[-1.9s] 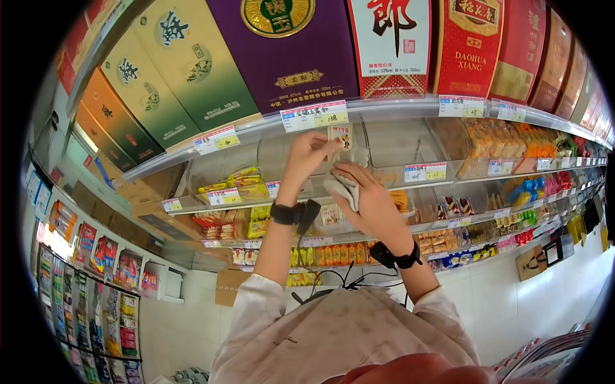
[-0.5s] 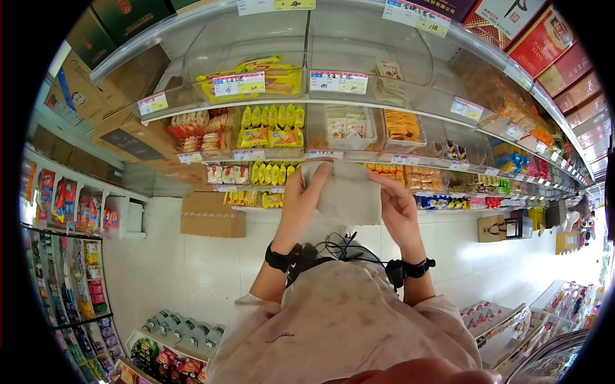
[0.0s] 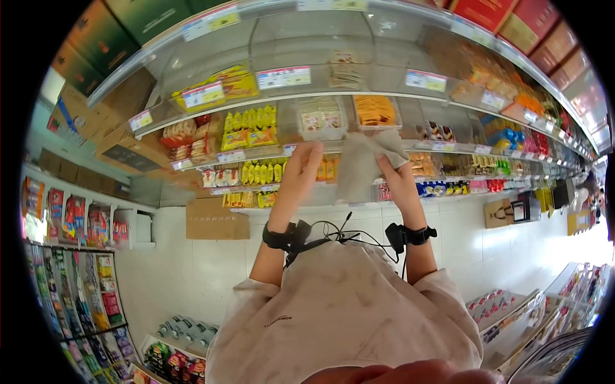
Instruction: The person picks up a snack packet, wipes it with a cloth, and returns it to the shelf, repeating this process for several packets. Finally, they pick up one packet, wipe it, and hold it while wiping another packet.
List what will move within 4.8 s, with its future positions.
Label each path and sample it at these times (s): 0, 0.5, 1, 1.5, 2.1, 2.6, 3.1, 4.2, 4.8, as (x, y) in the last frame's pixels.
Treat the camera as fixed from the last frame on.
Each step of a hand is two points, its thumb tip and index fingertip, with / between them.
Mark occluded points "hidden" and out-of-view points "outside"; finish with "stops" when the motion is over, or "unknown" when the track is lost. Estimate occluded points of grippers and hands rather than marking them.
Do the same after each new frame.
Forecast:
grey cleaning cloth: (366, 161) (400, 163) (356, 171) (309, 191) (343, 127) (319, 110) (320, 111) (321, 113) (357, 107)
cream snack packet with red print: hidden hidden hidden hidden hidden hidden hidden (310, 113) (323, 118)
left hand: (323, 150)/(322, 148) (372, 151)/(388, 170) (338, 170)/(345, 159) (298, 181)/(295, 188) (306, 128)/(308, 129) (312, 122)/(313, 118) (315, 122)/(314, 123) (316, 128)/(316, 122) (315, 109)/(319, 98)
right hand: (377, 159)/(373, 152) (400, 167)/(398, 157) (361, 170)/(370, 150) (312, 187)/(314, 182) (346, 126)/(344, 124) (316, 109)/(318, 114) (316, 109)/(319, 112) (319, 118)/(326, 112) (350, 107)/(350, 102)

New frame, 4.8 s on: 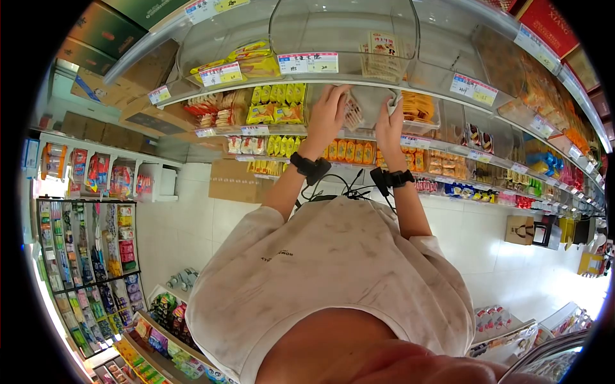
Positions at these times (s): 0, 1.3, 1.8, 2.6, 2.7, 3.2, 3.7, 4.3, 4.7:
grey cleaning cloth: (393, 102) (277, 153) (312, 143) (351, 152) (354, 153) (349, 151) (380, 167) (380, 139) (404, 124)
cream snack packet with red print: (352, 110) hidden hidden hidden hidden hidden (353, 147) (378, 165) (391, 175)
left hand: (344, 99)/(350, 87) (264, 150)/(287, 137) (282, 140)/(316, 124) (321, 137)/(353, 130) (327, 136)/(355, 131) (326, 137)/(348, 123) (339, 135)/(344, 120) (360, 149)/(380, 133) (395, 176)/(396, 162)
right hand: (384, 101)/(385, 94) (277, 176)/(276, 154) (311, 164)/(311, 138) (348, 173)/(347, 147) (350, 171)/(351, 143) (351, 173)/(353, 142) (366, 167)/(364, 154) (374, 166)/(377, 132) (412, 142)/(403, 127)

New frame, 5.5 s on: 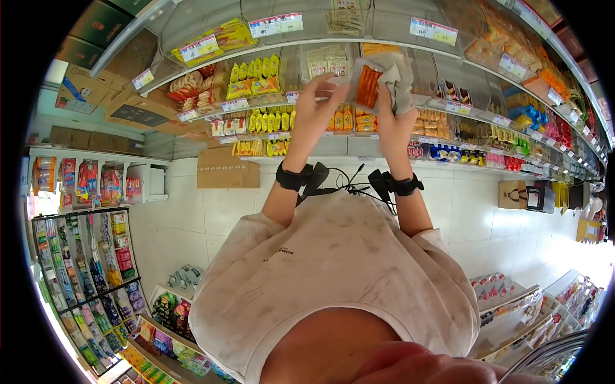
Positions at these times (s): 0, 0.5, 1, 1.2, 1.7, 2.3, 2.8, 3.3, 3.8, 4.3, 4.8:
grey cleaning cloth: (398, 82) (365, 72) (381, 100) (391, 98) (344, 99) (325, 90) (290, 57) (328, 32) (335, 18) (358, 48) (355, 66)
cream snack packet with red print: (366, 84) (352, 94) (337, 98) (326, 98) (310, 96) (300, 122) (286, 44) outside outside (345, 9) (345, 9)
left hand: (346, 89)/(337, 79) (360, 96)/(364, 100) (339, 92)/(341, 97) (317, 90)/(323, 96) (306, 104)/(305, 90) (280, 125)/(288, 121) (271, 60)/(282, 49) outside outside outside (320, 66)/(321, 63)
right hand: (372, 95)/(375, 90) (363, 94)/(362, 81) (370, 93)/(366, 92) (400, 87)/(389, 82) (334, 98)/(335, 96) (312, 98)/(317, 95) (307, 93)/(286, 56) (347, 64)/(330, 33) (347, 48)/(341, 16) (366, 53)/(365, 40) (359, 62)/(355, 64)

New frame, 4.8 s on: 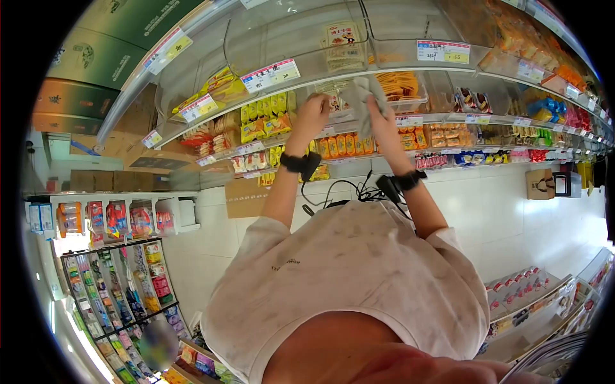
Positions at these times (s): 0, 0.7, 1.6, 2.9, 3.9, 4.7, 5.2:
grey cleaning cloth: (365, 101) (335, 86) (332, 125) (326, 155) (432, 180) (462, 174) (431, 175)
cream snack packet with red print: hidden hidden (305, 131) hidden hidden (425, 171) (417, 168)
left hand: (328, 103)/(329, 99) (338, 103)/(333, 96) (296, 115)/(299, 110) (307, 175)/(325, 155) (414, 163)/(432, 149) (417, 172)/(394, 144) (416, 178)/(425, 146)
right hand: (367, 97)/(364, 97) (330, 93)/(338, 87) (315, 123)/(317, 124) (321, 161)/(321, 142) (428, 200)/(434, 175) (448, 178)/(447, 171) (414, 205)/(414, 179)

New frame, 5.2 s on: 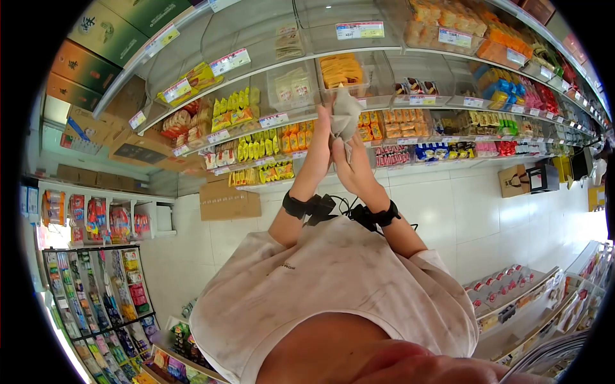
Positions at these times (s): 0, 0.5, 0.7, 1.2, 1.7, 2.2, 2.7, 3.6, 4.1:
grey cleaning cloth: (344, 115) (392, 111) (418, 117) (389, 121) (314, 108) (276, 124) (289, 76) (270, 17) (268, 30)
cream snack packet with red print: (329, 108) (360, 136) (357, 125) (362, 146) (317, 105) (289, 104) (286, 80) (265, 21) (260, 39)
left hand: (320, 108)/(339, 95) (375, 137)/(373, 121) (366, 126)/(362, 122) (360, 143)/(361, 138) (295, 132)/(295, 117) (261, 139)/(258, 118) (253, 95)/(251, 91) (245, 18)/(254, 11) (259, 32)/(259, 34)
right hand: (332, 142)/(331, 120) (390, 111)/(388, 112) (417, 108)/(410, 114) (375, 116)/(373, 118) (302, 113)/(304, 107) (271, 108)/(269, 113) (275, 71)/(277, 72) (261, 26)/(258, 15) (264, 45)/(265, 36)

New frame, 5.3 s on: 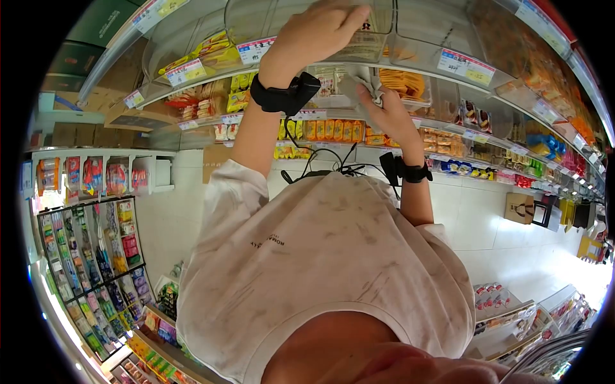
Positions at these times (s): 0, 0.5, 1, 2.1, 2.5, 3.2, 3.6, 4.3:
grey cleaning cloth: (361, 84) (376, 88) (349, 82) (362, 76) (389, 88) (322, 148) (277, 173) (414, 214)
cream snack packet with red print: hidden hidden hidden (336, 88) (328, 86) (296, 131) (274, 141) (407, 185)
left hand: (365, 12)/(351, 19) (348, 0)/outside (333, 72)/(328, 80) (340, 88)/(337, 85) (331, 84)/(328, 78) (293, 136)/(279, 114) (256, 137)/(269, 116) (414, 178)/(409, 151)
right hand: (360, 89)/(364, 89) (376, 84)/(377, 87) (347, 65)/(348, 75) (353, 68)/(355, 75) (386, 79)/(381, 81) (312, 146)/(325, 137) (265, 190)/(267, 179) (415, 203)/(412, 191)

